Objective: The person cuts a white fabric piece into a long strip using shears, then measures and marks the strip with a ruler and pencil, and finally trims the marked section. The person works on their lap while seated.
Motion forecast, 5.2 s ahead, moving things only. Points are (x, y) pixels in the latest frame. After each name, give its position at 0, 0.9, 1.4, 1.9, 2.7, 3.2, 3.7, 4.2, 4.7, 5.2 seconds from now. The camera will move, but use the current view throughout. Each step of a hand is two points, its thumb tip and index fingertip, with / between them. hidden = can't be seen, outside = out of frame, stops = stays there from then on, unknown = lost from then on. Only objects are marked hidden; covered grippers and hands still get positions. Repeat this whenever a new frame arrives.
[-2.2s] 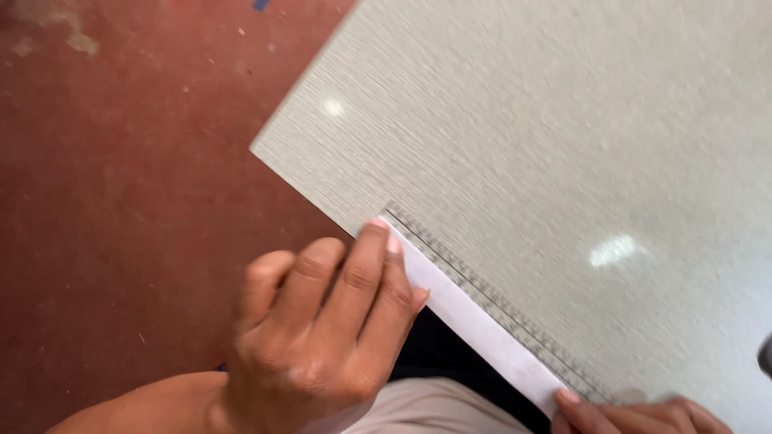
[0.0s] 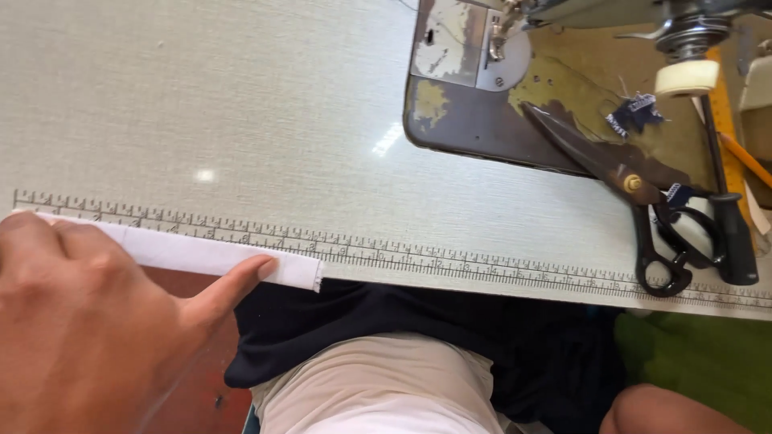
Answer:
white fabric strip: (171, 251) (202, 249) (243, 261) (249, 260) (251, 261) (237, 259) (236, 254) (227, 265) outside (413, 357)
yellow pencil: (748, 162) (549, 235) (414, 284) (367, 278) (396, 280) (495, 266) (603, 250) (721, 233) stops
left hand: (267, 263)/(91, 290) (304, 257)/(77, 252) (301, 263)/(108, 259) (298, 263)/(103, 254) (298, 265)/(115, 248) (295, 264)/(96, 246) (303, 259)/(134, 276) (297, 259)/(149, 251) outside outside

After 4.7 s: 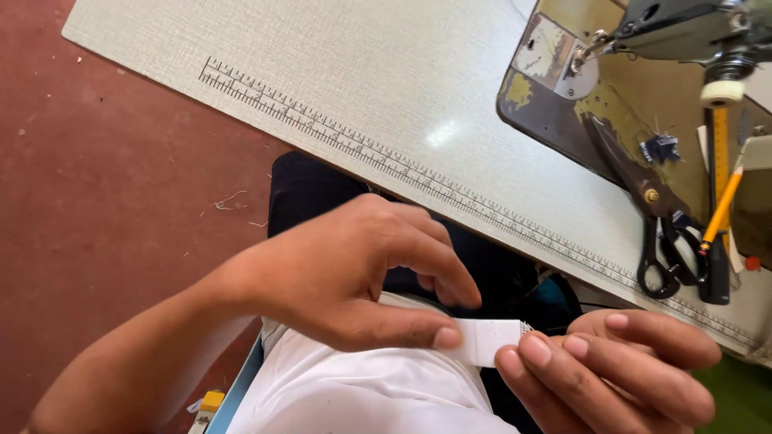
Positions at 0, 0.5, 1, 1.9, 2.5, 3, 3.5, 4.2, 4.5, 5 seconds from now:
white fabric strip: (480, 341) (513, 211) (497, 193) (513, 266) (492, 232) (450, 192) (448, 183) (454, 193) (448, 194) (448, 196)
black tailor's shears: (651, 195) (651, 195) (651, 195) (651, 195) (651, 195) (651, 195) (606, 256) (469, 274) (459, 267) (458, 271)
left hand: (455, 338)/(466, 309) (521, 203)/(504, 209) (519, 153)/(493, 153) (507, 267)/(489, 277) (475, 234)/(464, 269) (435, 195)/(428, 233) (431, 191)/(428, 224) (442, 198)/(435, 226) (440, 196)/(422, 226) (438, 200)/(427, 230)
right hand: (517, 324)/(509, 356) (465, 297)/(470, 255) (444, 301)/(425, 325) (540, 271)/(533, 270) (610, 259)/(611, 251) (670, 280)/(683, 247) (592, 351)/(606, 333) (469, 374)/(471, 356) (457, 366)/(470, 350) (464, 374)/(472, 355)

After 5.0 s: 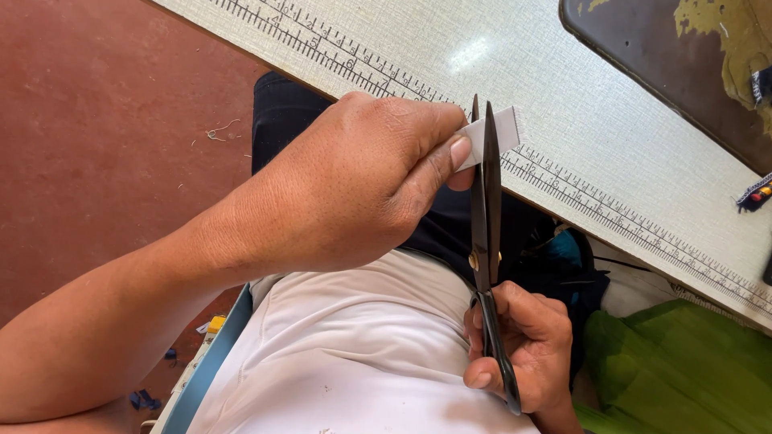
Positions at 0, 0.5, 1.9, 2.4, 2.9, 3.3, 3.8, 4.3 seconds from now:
white fabric strip: (476, 141) (473, 143) (466, 156) (468, 159) (468, 159) (465, 152) (451, 142) outside
black tailor's shears: (485, 259) (485, 260) (470, 266) (473, 266) (471, 267) (470, 259) (535, 263) (771, 195)
left hand: (462, 147)/(442, 188) (460, 150)/(441, 190) (450, 163)/(426, 203) (452, 163)/(429, 204) (450, 162)/(432, 206) (446, 157)/(434, 204) (446, 138)/(441, 196) outside
right hand: (473, 376)/(482, 337) (469, 374)/(481, 336) (454, 379)/(475, 339) (455, 379)/(477, 341) (454, 378)/(474, 336) (452, 368)/(473, 335) (497, 368)/(514, 336) (634, 255)/(692, 270)

